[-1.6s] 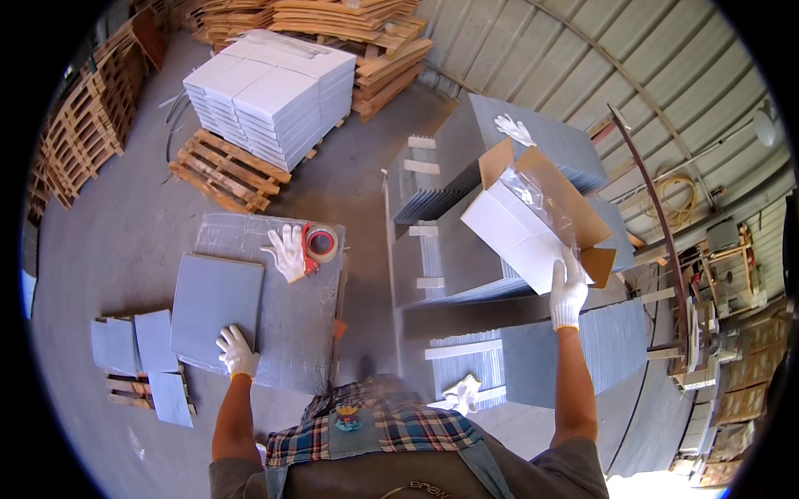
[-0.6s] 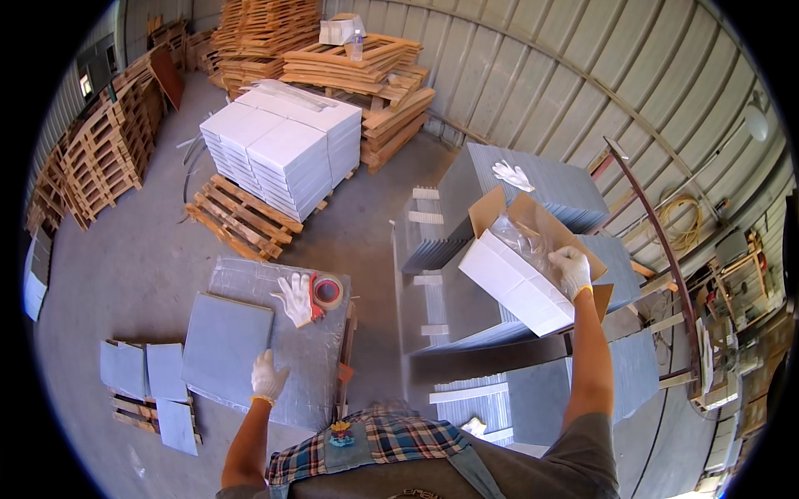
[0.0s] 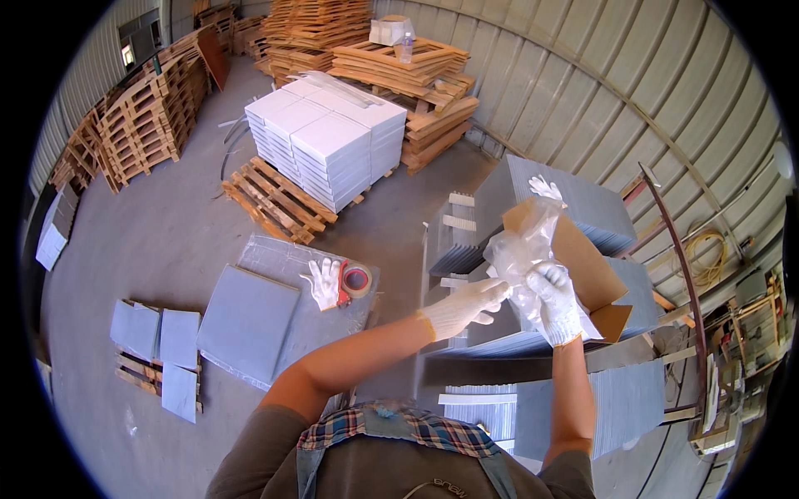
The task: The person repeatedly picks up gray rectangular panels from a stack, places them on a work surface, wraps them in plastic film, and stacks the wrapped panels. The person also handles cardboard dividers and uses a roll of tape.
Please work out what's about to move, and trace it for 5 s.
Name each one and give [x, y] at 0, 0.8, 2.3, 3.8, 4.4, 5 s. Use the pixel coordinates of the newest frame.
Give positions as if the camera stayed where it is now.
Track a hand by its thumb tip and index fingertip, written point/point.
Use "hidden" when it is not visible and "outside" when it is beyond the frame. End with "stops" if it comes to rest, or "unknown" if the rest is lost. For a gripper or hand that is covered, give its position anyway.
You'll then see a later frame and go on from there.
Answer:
clear plastic film sheet: [522, 256] [483, 287] [488, 416] [270, 375] [241, 346] [236, 324]
left hand: [507, 290]/[507, 288] [479, 274]/[488, 266] [575, 303]/[577, 297] [240, 353]/[240, 350] [214, 313]/[215, 312] [244, 312]/[233, 296]
right hand: [530, 278]/[531, 278] [510, 286]/[506, 281] [546, 424]/[542, 424] [285, 345]/[287, 351] [250, 323]/[252, 326] [271, 324]/[274, 327]

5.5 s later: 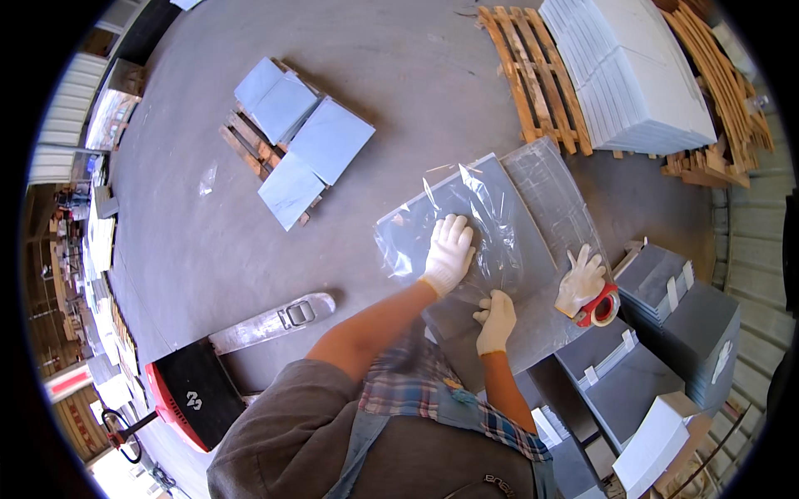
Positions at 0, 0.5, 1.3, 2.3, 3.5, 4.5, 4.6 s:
left hand: [471, 250]/[470, 229] [512, 267]/[518, 241] [506, 290]/[523, 271] [502, 305]/[524, 288] [498, 294]/[520, 271] stops
right hand: [497, 295]/[491, 291] [481, 295]/[468, 292] [509, 293]/[516, 275] [456, 312]/[458, 306] [494, 419]/[506, 424] [499, 419]/[511, 421] [500, 417]/[509, 418]

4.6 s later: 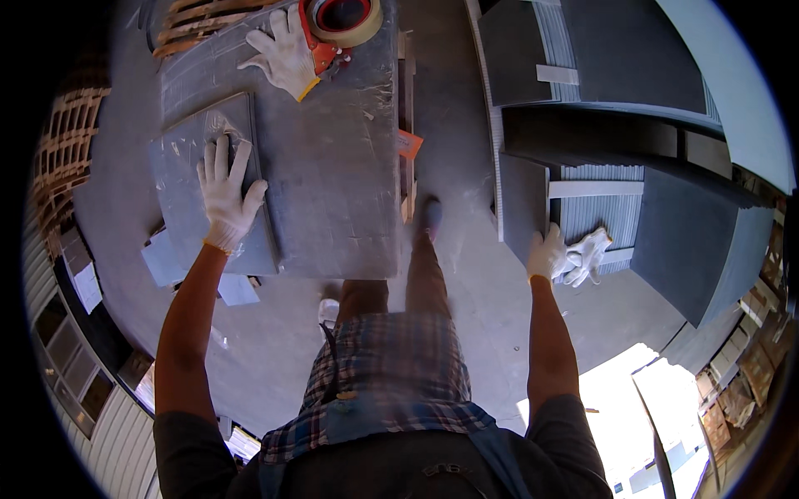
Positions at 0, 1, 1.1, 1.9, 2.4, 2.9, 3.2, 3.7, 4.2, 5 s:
gray square panel: [524, 210] [482, 272] [379, 269] [70, 232] [80, 233] [153, 251] [176, 235] [174, 216] [201, 208] [210, 200]
left hand: [263, 180]/[243, 142] [279, 174]/[262, 137] [271, 177]/[253, 142] [270, 174]/[255, 138] [263, 174]/[247, 150] [272, 262]/[273, 242] [316, 293]/[316, 274] [277, 280]/[288, 273] [272, 276]/[271, 253] [270, 242]/[270, 237]
right hand: [538, 235]/[551, 224] [558, 382]/[605, 333] [526, 410]/[607, 327] [62, 201]/[73, 169] [83, 202]/[92, 170] [192, 277]/[167, 259] [214, 272]/[195, 261] [203, 194]/[189, 166] [231, 126]/[243, 110] [322, 240]/[322, 217]

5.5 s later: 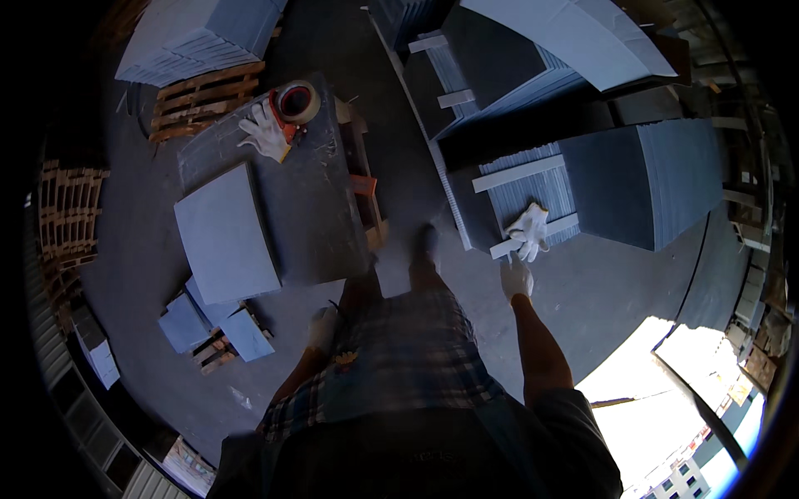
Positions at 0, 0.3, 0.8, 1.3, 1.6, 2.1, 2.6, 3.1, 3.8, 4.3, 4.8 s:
loose white work glove: [529, 231] [529, 231] [517, 232] [629, 165] [607, 158] [613, 157] [579, 211] [613, 148] [566, 219] [552, 210] [552, 210]
left hand: [332, 311]/[334, 311] [360, 325]/[363, 326] [360, 338]/[367, 340] [350, 317]/[356, 319] [382, 324]/[385, 327] [412, 319]/[414, 322] [408, 329]/[412, 332] [409, 310]/[411, 314] [402, 299]/[406, 302] [379, 280]/[386, 288] [379, 262]/[384, 265]
right hand: [501, 262]/[511, 252] [522, 237]/[539, 220] [522, 222]/[528, 213] [631, 172]/[630, 157] [618, 169]/[610, 151] [627, 173]/[614, 150] [591, 216]/[581, 206] [625, 163]/[612, 141] [575, 230]/[574, 213] [653, 21]/[655, 8] outside

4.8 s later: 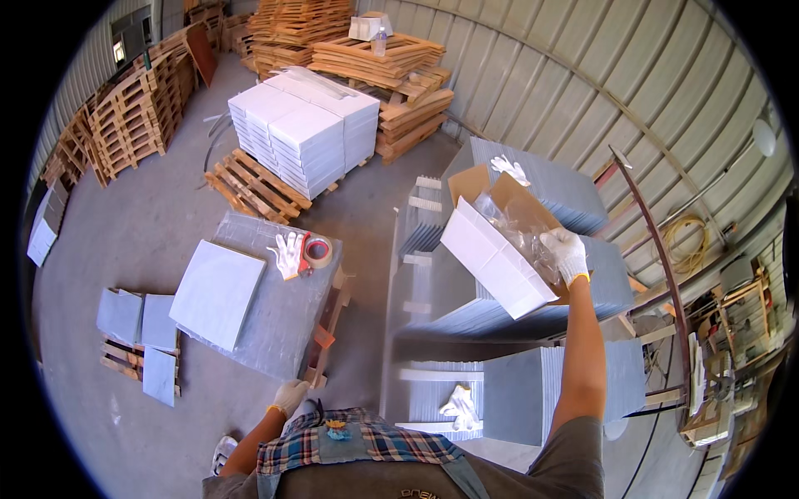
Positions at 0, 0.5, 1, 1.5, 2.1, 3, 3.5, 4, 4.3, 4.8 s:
clear plastic film sheet: [527, 237] [410, 257] [292, 335] [314, 342] [300, 337] [292, 324] [333, 299] [258, 344] [165, 330] [176, 287]
left hand: [308, 383]/[309, 389] [398, 307]/[402, 298] [347, 327]/[350, 327] [342, 336]/[346, 347] [349, 339]/[345, 347] [330, 331]/[329, 329] [385, 316]/[383, 316] [229, 298]/[235, 313] [168, 291]/[175, 302] [192, 276]/[197, 287]
right hand: [544, 241]/[544, 243] [411, 323]/[412, 325] [364, 340]/[367, 318] [350, 353]/[346, 350] [373, 329]/[367, 329] [561, 251]/[559, 246] [392, 316]/[393, 258] [273, 336]/[278, 334] [216, 353]/[223, 354] [206, 293]/[199, 273]

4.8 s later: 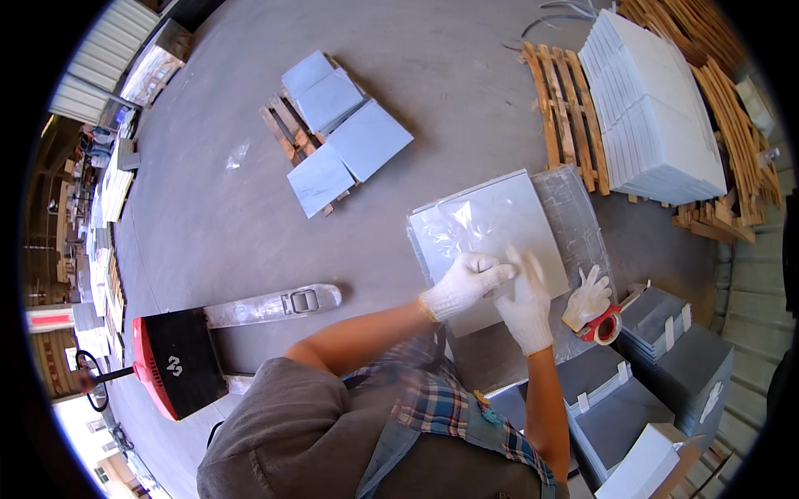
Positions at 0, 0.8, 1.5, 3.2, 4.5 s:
clear plastic film sheet: [464, 237] [471, 221] [493, 243] [538, 236] [520, 242]
left hand: [508, 272]/[500, 287] [492, 269]/[486, 280] [490, 320]/[483, 317] [535, 161]/[514, 157] [478, 228]/[474, 233]
right hand: [499, 290]/[512, 256] [522, 273]/[527, 260] [530, 288]/[537, 280] [553, 310]/[553, 303] [500, 308]/[504, 294]

